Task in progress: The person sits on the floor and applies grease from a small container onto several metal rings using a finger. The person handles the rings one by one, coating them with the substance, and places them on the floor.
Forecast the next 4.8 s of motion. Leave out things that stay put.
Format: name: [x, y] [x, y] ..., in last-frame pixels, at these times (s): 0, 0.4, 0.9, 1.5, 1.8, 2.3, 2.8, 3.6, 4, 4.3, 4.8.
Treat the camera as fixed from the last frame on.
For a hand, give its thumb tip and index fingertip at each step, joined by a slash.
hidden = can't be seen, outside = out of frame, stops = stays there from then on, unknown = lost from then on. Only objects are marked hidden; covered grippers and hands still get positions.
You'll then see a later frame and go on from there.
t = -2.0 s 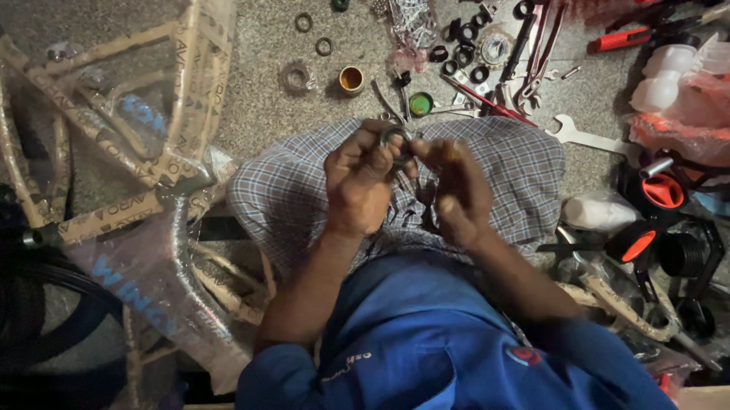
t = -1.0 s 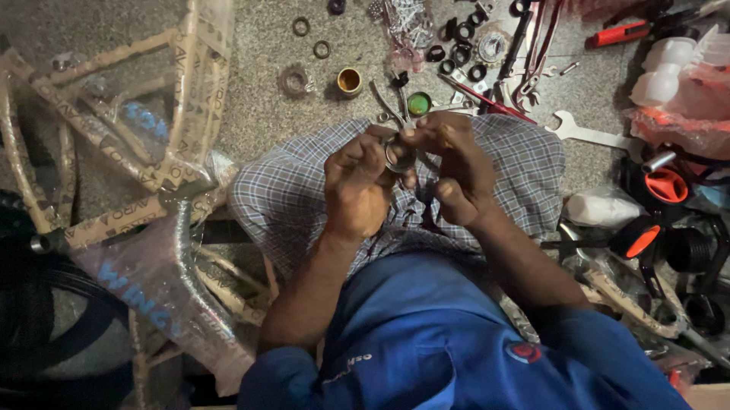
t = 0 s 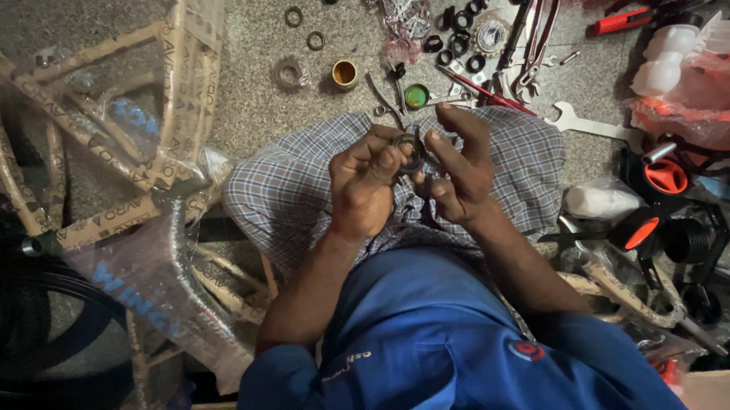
metal bearing ring: [407, 153] [403, 151] [389, 143] [392, 142] [382, 138] [296, 39] [289, 30] [274, 12] stops
left hand: [389, 154]/[402, 159] [386, 153]/[400, 151] [373, 148]/[381, 152] [375, 151]/[388, 146] [368, 148]/[377, 144] [296, 30]/[298, 36] [318, 30]/[299, 3] [490, 91]/[496, 50] [417, 54]/[424, 57] [398, 104]/[400, 92] [374, 62]/[377, 49]
right hand: [433, 187]/[425, 136] [462, 176]/[455, 132] [433, 197]/[431, 149] [442, 195]/[445, 142] [498, 165]/[479, 114] [476, 82]/[471, 67] [485, 69]/[516, 41] [459, 36]/outside [468, 57]/[498, 23] [472, 26]/outside [443, 31]/outside

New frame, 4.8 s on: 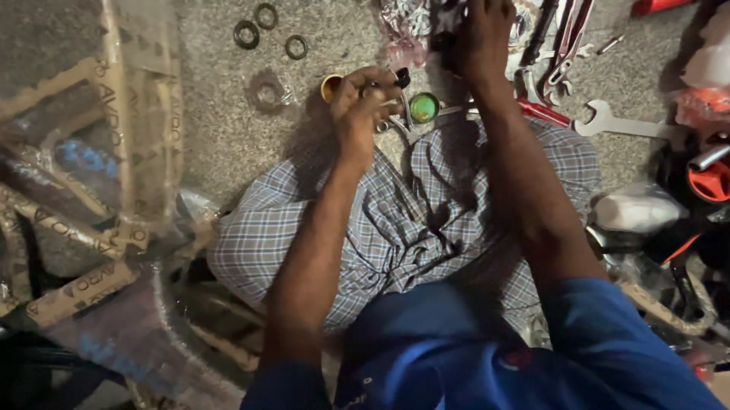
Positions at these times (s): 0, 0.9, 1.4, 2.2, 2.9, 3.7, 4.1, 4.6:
thin metal bearing ring: hidden hidden hidden hidden hidden [408, 198] [426, 245] [432, 240]
shiny dark metal ring: hidden hidden hidden hidden hidden [388, 242] [401, 284] [407, 279]
left hand: [376, 92]/[379, 74] [382, 84]/[383, 90] [381, 87]/[387, 82] [398, 97]/[406, 86] [400, 79]/[410, 97] [380, 201]/[399, 198] [390, 244]/[417, 247] [398, 238]/[423, 243]
right hand: [454, 32]/outside [467, 55]/[480, 13] [462, 53]/[481, 14] [482, 67]/[511, 20] [409, 103]/[427, 62] [506, 245]/[497, 149] [504, 295]/[502, 196] [484, 294]/[494, 212]

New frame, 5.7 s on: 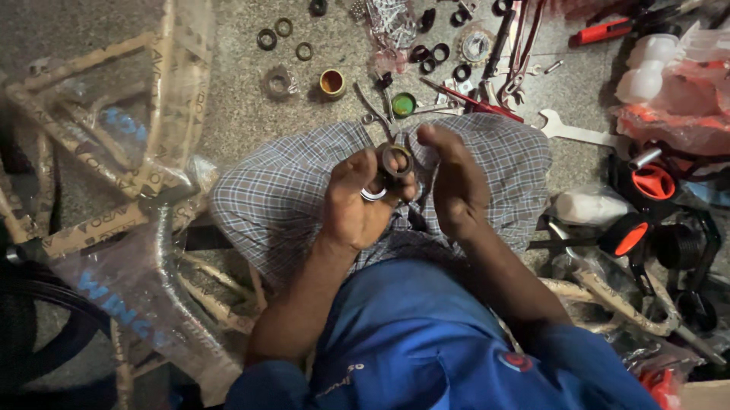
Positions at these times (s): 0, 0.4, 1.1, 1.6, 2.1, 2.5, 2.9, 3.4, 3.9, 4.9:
thin metal bearing ring: [395, 161] [399, 165] [399, 165] [403, 177] [400, 182] [397, 172] [400, 171] [394, 160] [385, 166] [338, 26]
left hand: [365, 156]/[389, 169] [371, 157]/[392, 172] [363, 160]/[390, 173] [374, 173]/[393, 178] [372, 173]/[397, 169] [374, 177]/[391, 170] [373, 169]/[394, 167] [381, 173]/[388, 157] [362, 167]/[381, 161] [295, 71]/[291, 57]
right hand: [452, 208]/[451, 150] [455, 211]/[424, 162] [443, 220]/[453, 157] [439, 221]/[423, 154] [462, 219]/[435, 166] [465, 229]/[476, 166] [455, 231]/[470, 177] [439, 249]/[454, 192] [434, 236]/[444, 177] [341, 31]/outside

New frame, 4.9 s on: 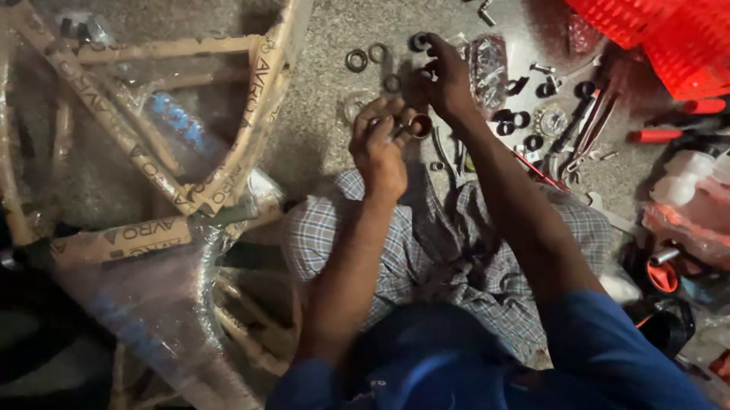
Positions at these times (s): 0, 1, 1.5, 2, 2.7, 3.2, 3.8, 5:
thin metal bearing ring: [424, 74] [402, 77] stops
black metal bearing cup: hidden hidden [500, 147] [501, 128] [515, 126] [511, 129] [504, 126] [503, 142]
shiny dark metal ring: hidden hidden [482, 167] [489, 150] [504, 148] [496, 147] [491, 146] [491, 157]
left hand: [385, 119]/[382, 102] [499, 144]/[506, 144] [492, 134]/[494, 138] [487, 121]/[495, 129] [501, 126]/[510, 128] [489, 118]/[497, 132] [487, 114]/[493, 128] [485, 126]/[492, 140]
right hand: [420, 77]/[430, 36] [513, 159]/[567, 127] [523, 140]/[553, 106] [589, 158]/[536, 114] [583, 176]/[538, 141] [556, 172]/[566, 115] [542, 183]/[558, 118] [567, 169]/[544, 122]

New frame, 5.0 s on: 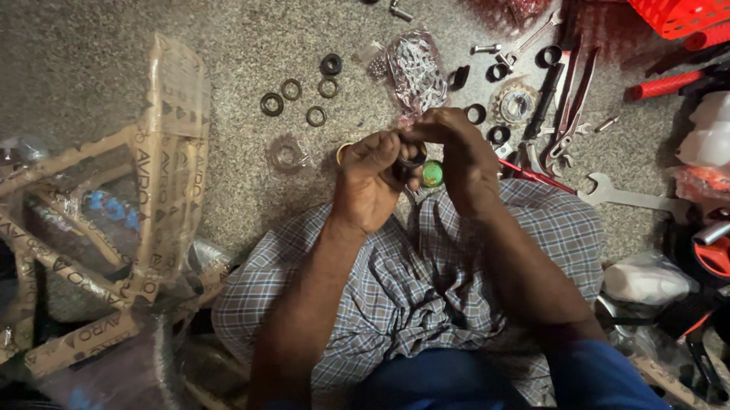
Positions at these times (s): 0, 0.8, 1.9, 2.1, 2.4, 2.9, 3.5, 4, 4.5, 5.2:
black metal bearing cup: [411, 151] [398, 141] [399, 140] [405, 149] [405, 152] [407, 152] [400, 150] [402, 149] [419, 152] [343, 106]
shiny dark metal ring: [401, 171] hidden hidden hidden hidden [398, 174] hidden hidden hidden [232, 100]
left hand: [384, 140]/[400, 151] [376, 139]/[388, 145] [380, 145]/[396, 133] [380, 138]/[404, 137] [380, 138]/[398, 152] [380, 131]/[401, 147] [379, 135]/[394, 154] [384, 147]/[397, 147] [413, 152]/[419, 148] [231, 97]/[225, 83]
right hand: [476, 171]/[443, 123] [421, 208]/[423, 149] [507, 171]/[466, 123] [502, 157]/[435, 134] [482, 160]/[419, 140] [457, 184]/[429, 135] [422, 194]/[414, 149] [429, 182]/[413, 141] [410, 173]/[436, 127] [301, 60]/[283, 26]

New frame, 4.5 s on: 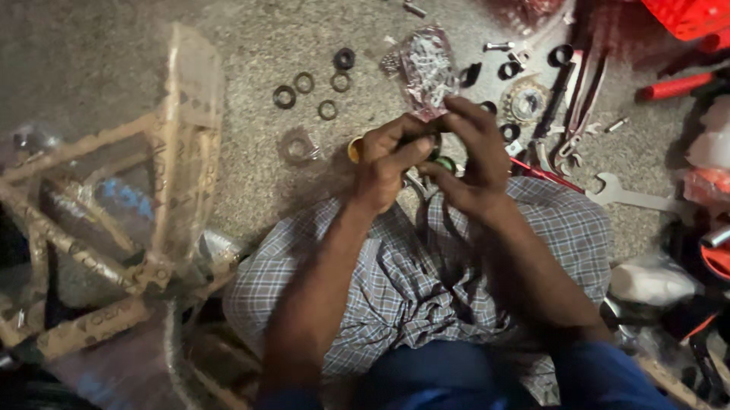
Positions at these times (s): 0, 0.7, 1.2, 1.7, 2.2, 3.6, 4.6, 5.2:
black metal bearing cup: [429, 143] [354, 98] [304, 67] stops
shiny dark metal ring: hidden [246, 87] [255, 70] [380, 113] [371, 106] [393, 126] [434, 283] [425, 338]
left hand: [424, 143]/[430, 139] [246, 83]/[240, 69] [250, 76]/[253, 61] [389, 118]/[382, 126] [367, 107]/[367, 106] [363, 119]/[385, 131] [391, 280]/[421, 282] [378, 346]/[410, 323]
right hand: [421, 163]/[449, 116] [312, 51]/[295, 17] [398, 154]/[392, 128] [359, 173]/[356, 164] [365, 171]/[360, 151] [456, 163]/[401, 96] [582, 352]/[492, 296] outside/[528, 347]

